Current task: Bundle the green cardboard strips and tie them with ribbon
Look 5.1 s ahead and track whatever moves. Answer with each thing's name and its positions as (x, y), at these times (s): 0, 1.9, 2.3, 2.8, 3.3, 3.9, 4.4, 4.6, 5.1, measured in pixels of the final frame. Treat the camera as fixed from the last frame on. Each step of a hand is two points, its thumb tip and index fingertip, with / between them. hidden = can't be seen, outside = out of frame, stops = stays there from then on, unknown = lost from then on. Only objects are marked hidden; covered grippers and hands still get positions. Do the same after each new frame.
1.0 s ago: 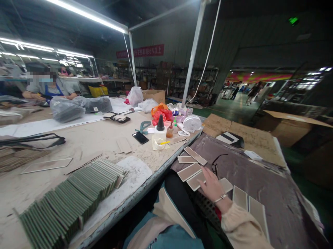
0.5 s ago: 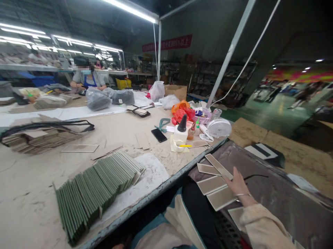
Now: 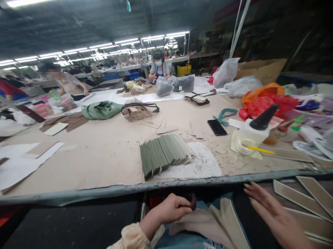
stack of green cardboard strips: (164, 154) (164, 154) (164, 154) (168, 148) (166, 150) (166, 148) stops
brown ribbon: (192, 201) hidden (202, 138) stops
left hand: (192, 212)/(190, 218) (141, 141)/(142, 142) (142, 156)/(139, 153) (149, 158)/(145, 153) (151, 153)/(144, 146) (175, 150)/(180, 146) (175, 151)/(181, 149) stops

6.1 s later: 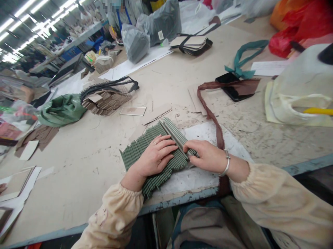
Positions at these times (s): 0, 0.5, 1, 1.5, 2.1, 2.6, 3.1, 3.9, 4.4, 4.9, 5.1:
left hand: (172, 156)/(180, 148) (171, 159)/(175, 155) (170, 159)/(176, 156) (170, 158)/(175, 156) (166, 160)/(174, 155) (163, 167)/(171, 163) (163, 166)/(171, 164) (163, 164)/(169, 163) (162, 161)/(168, 161) (160, 164)/(168, 164) (160, 165)/(168, 166)
right hand: (192, 156)/(184, 154) (183, 165)/(184, 156) (183, 164)/(184, 156) (186, 160)/(180, 150) (181, 169)/(180, 160) (180, 169)/(181, 160) (182, 167)/(175, 149) (185, 163)/(174, 161) (175, 173)/(178, 164) (176, 171)/(177, 163) (176, 170)/(177, 163)

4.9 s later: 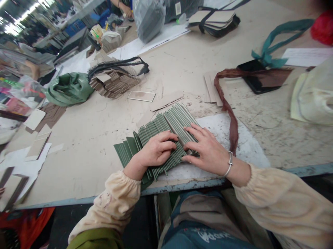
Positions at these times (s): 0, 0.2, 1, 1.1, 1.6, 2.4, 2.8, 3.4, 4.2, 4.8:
left hand: (169, 150)/(177, 151) (169, 151)/(177, 153) (171, 151)/(177, 153) (171, 151)/(177, 153) (169, 151)/(176, 153) (169, 151)/(176, 154) (170, 150)/(177, 153) (171, 156)/(176, 158) (170, 156)/(175, 160) (167, 153)/(172, 158)
right hand: (184, 158)/(186, 151) (185, 158)/(186, 151) (188, 154)/(179, 147) (188, 155)/(179, 152) (179, 166)/(179, 152) (179, 163)/(179, 153) (181, 161)/(177, 150) (182, 160)/(176, 147) (182, 160)/(175, 147) (177, 164)/(174, 161)

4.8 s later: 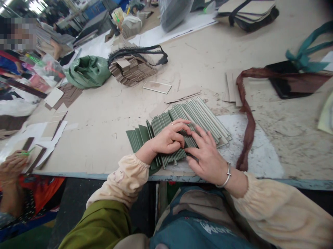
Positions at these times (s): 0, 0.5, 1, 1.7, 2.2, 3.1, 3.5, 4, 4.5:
left hand: (180, 144)/(183, 149) (178, 141)/(183, 146) (178, 141)/(182, 145) (178, 141)/(184, 143) (177, 138)/(184, 136) (178, 138)/(185, 135) (177, 134)/(183, 131) (173, 132)/(176, 125) (173, 133)/(177, 126)
right hand: (188, 156)/(184, 152) (182, 159)/(185, 153) (183, 158)/(186, 153) (187, 156)/(183, 150) (186, 157)/(183, 158) (176, 158)/(180, 156) (179, 157)/(175, 154) (178, 158)/(176, 157) (174, 160)/(172, 161)

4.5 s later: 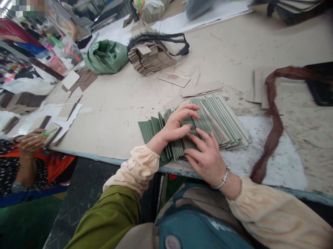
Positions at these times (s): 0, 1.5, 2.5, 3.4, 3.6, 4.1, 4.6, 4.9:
stack of green cardboard strips: (194, 129) (194, 128) (190, 131) (187, 131) (187, 132) (191, 131) (193, 130) (193, 129)
left hand: (193, 127)/(199, 120) (194, 127)/(201, 121) (188, 122)/(195, 116) (187, 117)/(193, 113) (183, 110)/(186, 108) (140, 94)/(143, 93) (132, 105)/(131, 102) (140, 120)/(141, 119)
right hand: (188, 154)/(186, 155) (186, 157)/(180, 150) (162, 164)/(173, 151) (165, 160)/(172, 150) (165, 160)/(172, 151) (169, 157)/(173, 151) stops

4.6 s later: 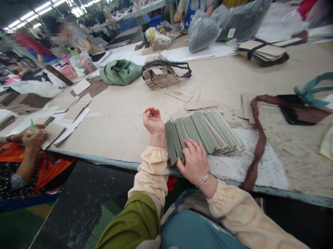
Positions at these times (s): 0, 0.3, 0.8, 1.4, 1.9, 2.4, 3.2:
left hand: (149, 112)/(149, 110) (154, 125)/(155, 124) (177, 172)/(164, 141) (176, 168)/(165, 142) unknown

